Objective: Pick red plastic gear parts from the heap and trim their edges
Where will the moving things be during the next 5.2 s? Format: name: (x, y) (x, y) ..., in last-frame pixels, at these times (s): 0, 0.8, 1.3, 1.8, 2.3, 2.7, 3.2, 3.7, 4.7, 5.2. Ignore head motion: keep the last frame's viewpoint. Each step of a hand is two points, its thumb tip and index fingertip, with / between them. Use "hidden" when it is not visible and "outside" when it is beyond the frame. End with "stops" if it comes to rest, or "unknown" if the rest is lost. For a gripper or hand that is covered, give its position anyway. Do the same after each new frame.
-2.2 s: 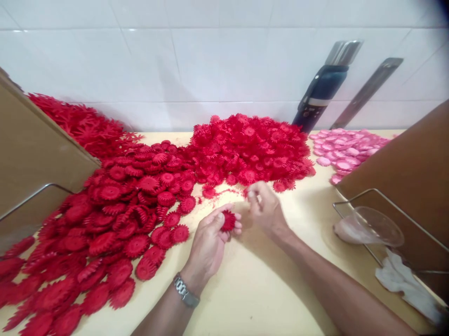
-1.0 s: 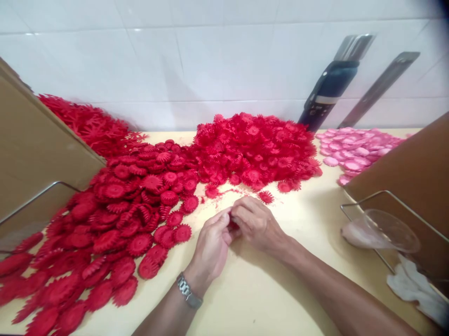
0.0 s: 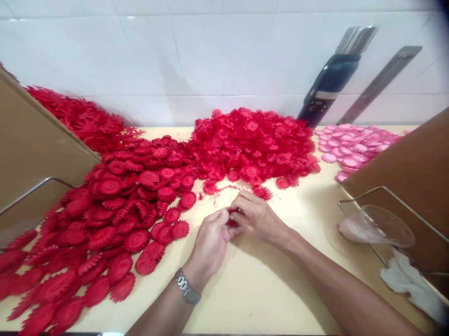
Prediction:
left hand: (234, 211)/(241, 210) (236, 213)/(231, 217) (240, 216)/(234, 222) (231, 209)/(224, 224) (241, 216)/(235, 219) (229, 209)/(225, 215) (235, 212)/(242, 208) (235, 215)/(240, 209) (232, 208)/(235, 204) (235, 210)/(239, 212)
right hand: (233, 212)/(232, 217) (234, 209)/(242, 219) (235, 207)/(245, 219) (231, 216)/(241, 221) (237, 203)/(246, 217) (227, 217)/(235, 211) (229, 215)/(230, 215) (235, 208)/(232, 215) (262, 185)/(258, 184) (241, 207)/(241, 215)

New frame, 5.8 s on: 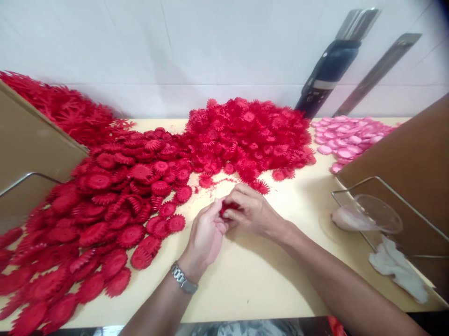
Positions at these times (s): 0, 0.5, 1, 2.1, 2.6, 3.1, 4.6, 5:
left hand: (223, 198)/(233, 197) (228, 201)/(233, 201) (233, 209)/(235, 200) (226, 204)/(229, 204) (233, 206)/(240, 198) (225, 204)/(228, 202) (230, 204)/(236, 194) (232, 207)/(237, 195)
right hand: (229, 206)/(227, 207) (244, 186)/(245, 194) (249, 183)/(249, 191) (267, 173)/(263, 177) (231, 201)/(232, 212) (265, 172)/(261, 173) (230, 201)/(228, 209) (231, 202)/(231, 213)

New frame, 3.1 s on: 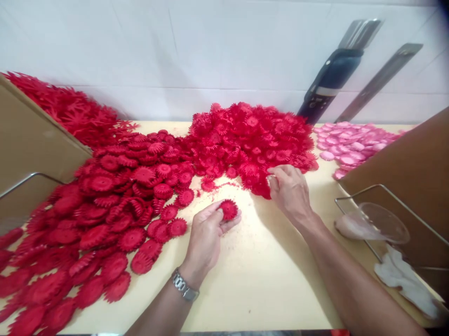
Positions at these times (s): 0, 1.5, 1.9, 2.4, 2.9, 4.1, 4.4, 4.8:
left hand: (229, 209)/(231, 207) (234, 209)/(240, 198) (235, 212)/(240, 199) (227, 207)/(231, 205) (232, 212)/(235, 198) (229, 211)/(232, 199) (223, 207)/(223, 198) (227, 209)/(229, 198)
right hand: (268, 177)/(265, 178) (233, 206)/(231, 214) (235, 206)/(234, 217) (265, 178)/(262, 176) (234, 206)/(233, 216) (234, 205)/(235, 215) (271, 175)/(269, 179) (228, 209)/(227, 217)

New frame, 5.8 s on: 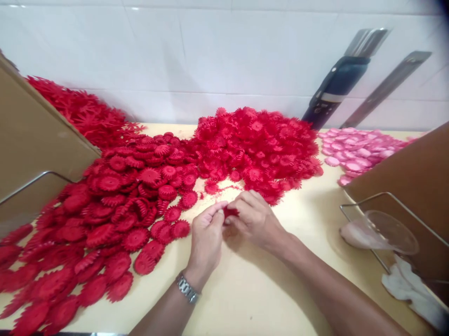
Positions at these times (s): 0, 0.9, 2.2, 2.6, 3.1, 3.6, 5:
red toothed disc stack: (229, 214) (225, 208) (230, 216) (226, 223) (230, 222) (230, 220) (236, 223)
right hand: (233, 211)/(232, 212) (243, 199)/(244, 207) (233, 210)/(235, 219) (226, 218)/(230, 214) (236, 217)/(238, 226) (235, 214)/(238, 221) (246, 218)/(248, 227)

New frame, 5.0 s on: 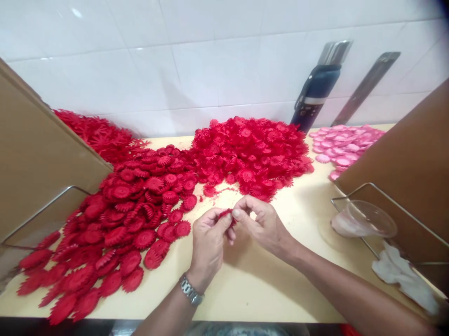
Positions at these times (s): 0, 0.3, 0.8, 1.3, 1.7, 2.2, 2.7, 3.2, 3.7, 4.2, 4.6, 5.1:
red toothed disc stack: (227, 217) (227, 222) (237, 230) (242, 230) (232, 227) (233, 225) (236, 219) (241, 214) (233, 210) (233, 213) (229, 215) (235, 213)
left hand: (234, 214)/(232, 220) (233, 215)/(229, 227) (233, 214)/(236, 232) (250, 228)/(249, 228) (239, 218)/(239, 230) (237, 216)/(240, 222) (239, 222)/(247, 221) (244, 212)/(253, 212) (236, 206)/(238, 203) (234, 207)/(236, 212) (232, 204)/(230, 219) (238, 208)/(236, 207)
right hand: (234, 213)/(237, 220) (243, 211)/(240, 217) (237, 224)/(241, 221) (243, 216)/(241, 224) (243, 212)/(242, 215) (233, 224)/(237, 226) (237, 219)/(236, 223) (244, 209)/(241, 216) (243, 204)/(242, 204) (241, 208)/(240, 212) (243, 206)/(241, 212) (241, 204)/(239, 209)

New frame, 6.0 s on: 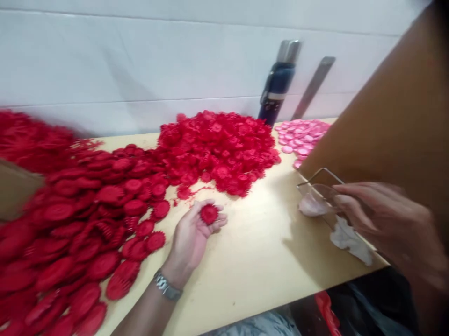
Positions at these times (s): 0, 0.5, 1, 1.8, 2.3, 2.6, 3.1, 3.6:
left hand: (203, 203)/(213, 202) (200, 203)/(211, 202) (198, 202)/(206, 202) (200, 203)/(203, 216) (209, 207)/(206, 208) (208, 206)/(209, 220) (201, 205)/(201, 221) (204, 205)/(202, 220)
right hand: (329, 201)/(323, 195) (213, 233)/(200, 218) (222, 231)/(205, 222) (206, 207)/(203, 209) (209, 206)/(210, 212) (212, 203)/(219, 215) (205, 213)/(213, 222) (208, 211)/(213, 213)

